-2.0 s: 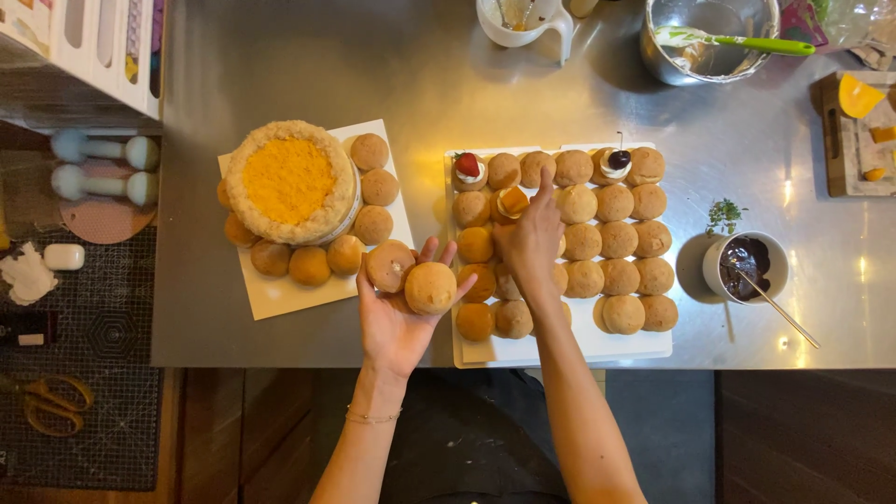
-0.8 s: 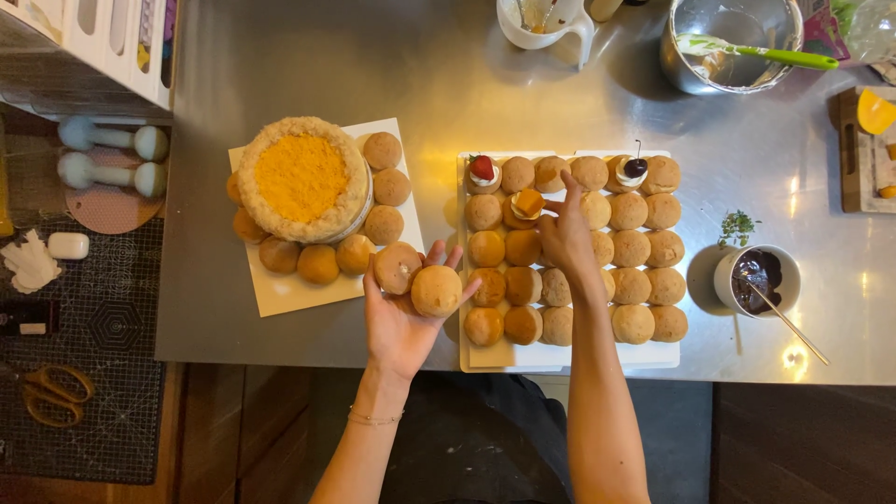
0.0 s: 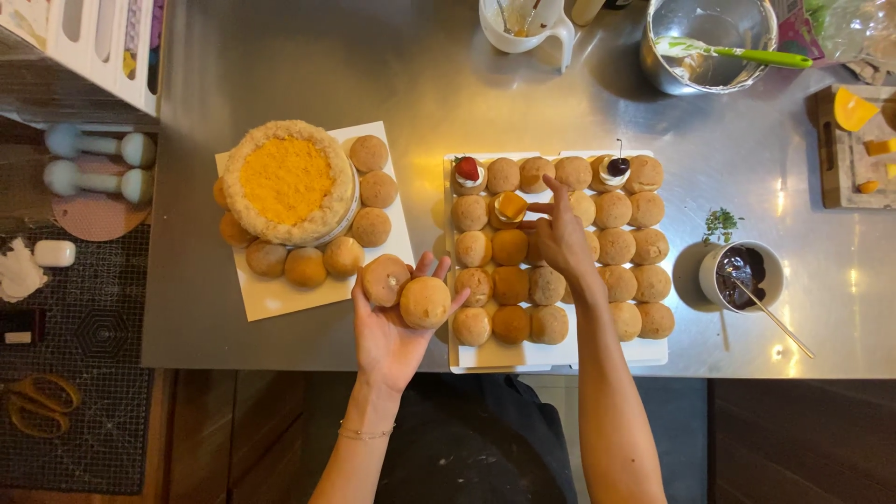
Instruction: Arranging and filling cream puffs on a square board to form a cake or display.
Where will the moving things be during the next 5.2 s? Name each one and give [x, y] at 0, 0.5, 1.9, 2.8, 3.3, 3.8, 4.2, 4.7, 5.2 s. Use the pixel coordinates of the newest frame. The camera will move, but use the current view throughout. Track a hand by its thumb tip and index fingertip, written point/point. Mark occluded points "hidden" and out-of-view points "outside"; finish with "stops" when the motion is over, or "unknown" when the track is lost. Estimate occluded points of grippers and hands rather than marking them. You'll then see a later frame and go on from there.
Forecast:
plain cream puff: [424, 301] [437, 296] [531, 202] stops
plain cream puff: [385, 280] [398, 271] [388, 267] [396, 265] [401, 276] [584, 327] [576, 322] [533, 319] [545, 311]
left hand: [360, 272]/[403, 271] [370, 260]/[419, 252] [362, 259]/[400, 244] [369, 257]/[409, 240] [375, 266]/[415, 252] [589, 347]/[577, 300] [575, 340]/[575, 302] [547, 338]/[516, 300] [558, 334]/[530, 292]
right hand: [544, 222]/[545, 175] [577, 208]/[586, 181] [535, 219]/[536, 189] [539, 220]/[543, 189] [552, 209]/[543, 187] [659, 320]/[665, 315] [590, 351]/[589, 337] [563, 317]/[574, 288] [588, 314]/[590, 313]

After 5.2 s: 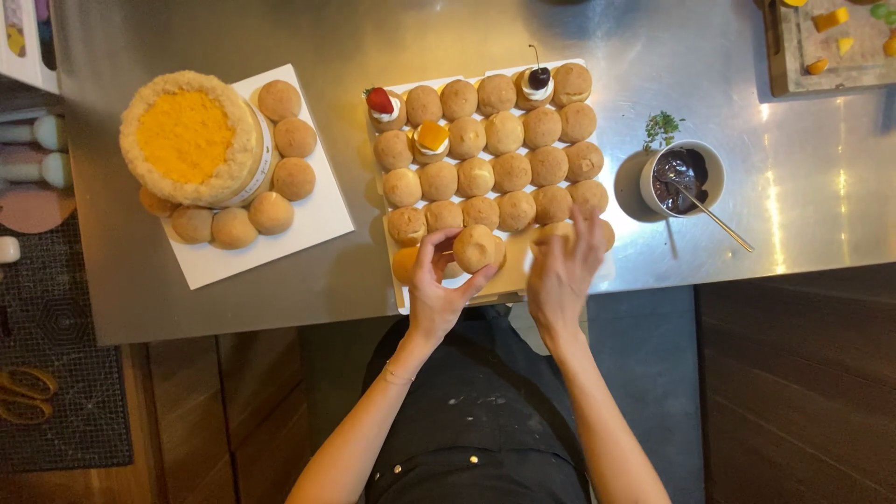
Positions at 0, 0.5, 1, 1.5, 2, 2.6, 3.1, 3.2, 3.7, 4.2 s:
metal spoon: [711, 216] [711, 216] [718, 205] [722, 232] [728, 228] [726, 213] [738, 211] [737, 238] [602, 280] [663, 302]
plain cream puff: [476, 248] [505, 245] [515, 279] [514, 252] stops
plain cream puff: [482, 260] [482, 260] [482, 260] [482, 259] [482, 259] [459, 248] [424, 262] [415, 266] [459, 263] [474, 257]
left hand: [494, 271]/[462, 231] [528, 268]/[503, 226] [534, 291]/[505, 255] [515, 274]/[510, 240] [495, 273]/[465, 237] [473, 263]/[446, 229] [396, 271]/[429, 240] [385, 279]/[419, 247] [479, 282]/[442, 239] [482, 279]/[467, 239]
right hand: [537, 250]/[538, 249] [649, 299]/[651, 287] [719, 206]/[704, 203] [712, 224]/[700, 222] [733, 220]/[710, 218] [757, 216]/[727, 211] [774, 231]/[751, 227] [770, 244]/[741, 245] [650, 282]/[620, 279] [726, 319]/[687, 310]

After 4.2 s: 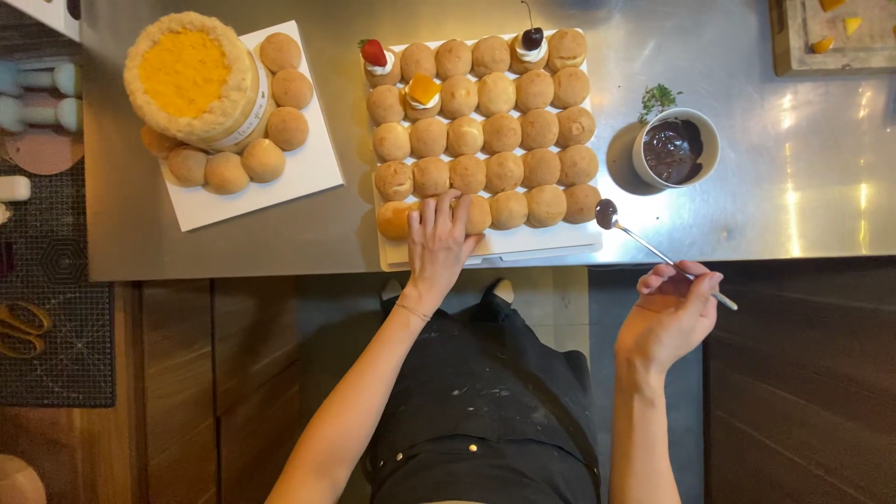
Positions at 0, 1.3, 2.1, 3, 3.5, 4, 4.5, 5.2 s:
metal spoon: [658, 255] [570, 214] [533, 223] [722, 186] stops
plain cream puff: [508, 210] [459, 188] [412, 194] [356, 236] [418, 227] [516, 215] stops
left hand: [481, 237]/[467, 193] [489, 213]/[458, 174] [389, 197]/[414, 177] [343, 246]/[355, 221] [440, 247]/[416, 211] [523, 235]/[510, 196] [520, 239]/[510, 196] [538, 243]/[532, 200]
right hand: [725, 279]/[686, 271] [611, 231]/[589, 229] [538, 246]/[537, 237] [748, 186]/[718, 185] [705, 223]/[703, 216] [548, 246]/[540, 234] [548, 242]/[540, 227] [590, 243]/[578, 227]

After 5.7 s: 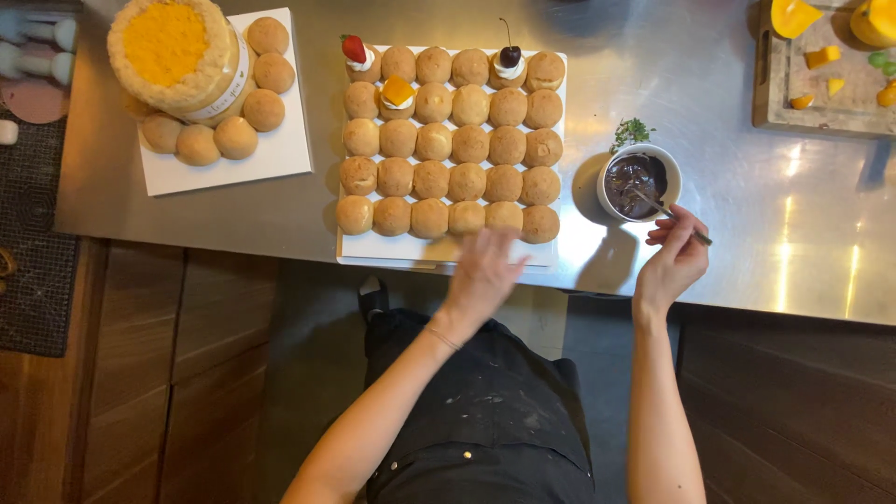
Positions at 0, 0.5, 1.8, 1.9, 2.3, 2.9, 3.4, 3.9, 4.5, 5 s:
metal spoon: [666, 213] [665, 220] [665, 220] [665, 220] [665, 220] [665, 220] [662, 214] [668, 223] [547, 240] [516, 244]
plain cream puff: [504, 218] [504, 218] [504, 218] [504, 218] [504, 218] [504, 218] [504, 225] [492, 200] [401, 184] [410, 187]
left hand: [531, 261]/[516, 236] [486, 238]/[457, 204] [438, 246]/[454, 215] [437, 241]/[454, 209] [490, 242]/[486, 212] [503, 267]/[493, 214] [520, 245]/[492, 197] [519, 224]/[480, 181] [403, 189]/[399, 159] [424, 203]/[402, 169]
right hand: [685, 218]/[671, 208] [637, 253]/[626, 247] [487, 203]/[472, 168] [492, 207]/[471, 172] [546, 228]/[535, 199] [599, 262]/[595, 244] [671, 221]/[665, 219] [712, 255]/[693, 240] [588, 272]/[569, 261] [527, 271]/[527, 264]

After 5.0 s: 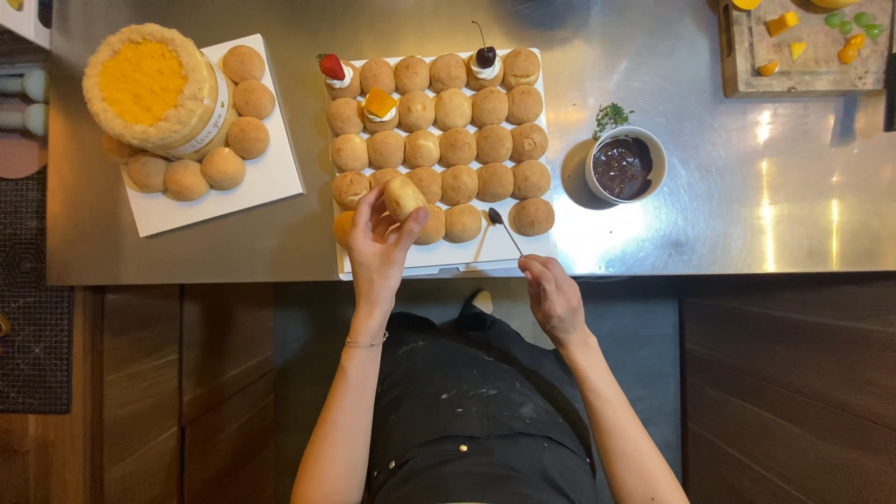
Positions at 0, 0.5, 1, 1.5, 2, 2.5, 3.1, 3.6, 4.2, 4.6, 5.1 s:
metal spoon: [514, 242] [535, 239] [575, 229] [679, 227] [631, 204] [670, 206] [539, 239] [564, 232] [661, 199] [665, 198] [649, 208]
plain cream puff: [403, 199] [425, 213] [496, 225] stops
plain cream puff: [532, 217] [532, 217] [532, 217] [532, 217] [538, 223] [484, 203] [432, 205] [447, 205] [534, 227] [524, 222] [521, 228]
left hand: [420, 214]/[393, 183] [446, 231]/[411, 195] [505, 246]/[485, 203] [503, 247]/[506, 210] [549, 246]/[520, 205] [486, 210]/[474, 196] [431, 208]/[425, 185] [459, 216]/[440, 183] [542, 245]/[527, 203] [533, 240]/[521, 204] [539, 201]/[508, 163]
right hand: [527, 268]/[527, 261] [559, 263]/[553, 256] [627, 257]/[605, 251] [723, 252]/[694, 240] [660, 220]/[648, 216] [717, 244]/[695, 231] [553, 272]/[551, 262] [593, 259]/[583, 251] [712, 221]/[688, 215] [708, 218]/[688, 210] [681, 223]/[657, 218]

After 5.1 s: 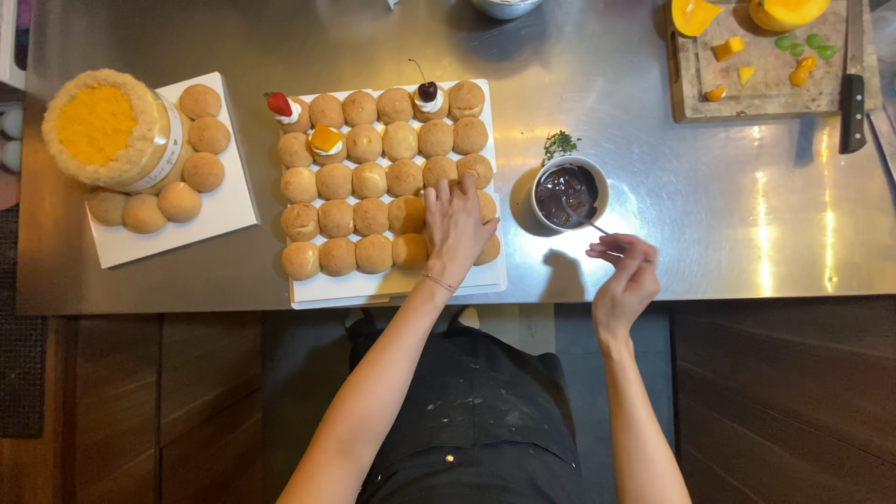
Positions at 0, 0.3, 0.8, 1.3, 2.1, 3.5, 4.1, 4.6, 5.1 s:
metal spoon: [599, 230] [612, 229] [501, 228] [496, 228] [589, 218] [614, 202] [489, 193] [520, 182] [617, 204]
plain cream puff: [483, 207] [484, 197] [396, 185] [415, 184] [480, 210] stops
plain cream puff: [476, 169] [476, 169] [476, 169] [476, 169] [476, 169] [443, 136] [415, 132] [426, 127] [475, 174]
left hand: [500, 221]/[467, 185] [504, 210]/[467, 176] [389, 180]/[397, 172] [423, 190]/[410, 171] [499, 220]/[465, 193] [459, 140]/[419, 127] [431, 143]/[398, 121] [430, 126]/[418, 116] [494, 184]/[465, 144]
right hand: [630, 244]/[610, 239] [661, 255]/[637, 245] [536, 245]/[524, 241] [513, 252]/[511, 244] [645, 248]/[619, 240] [674, 233]/[644, 219] [502, 219]/[501, 210] [558, 199]/[546, 194] [677, 236]/[648, 225]

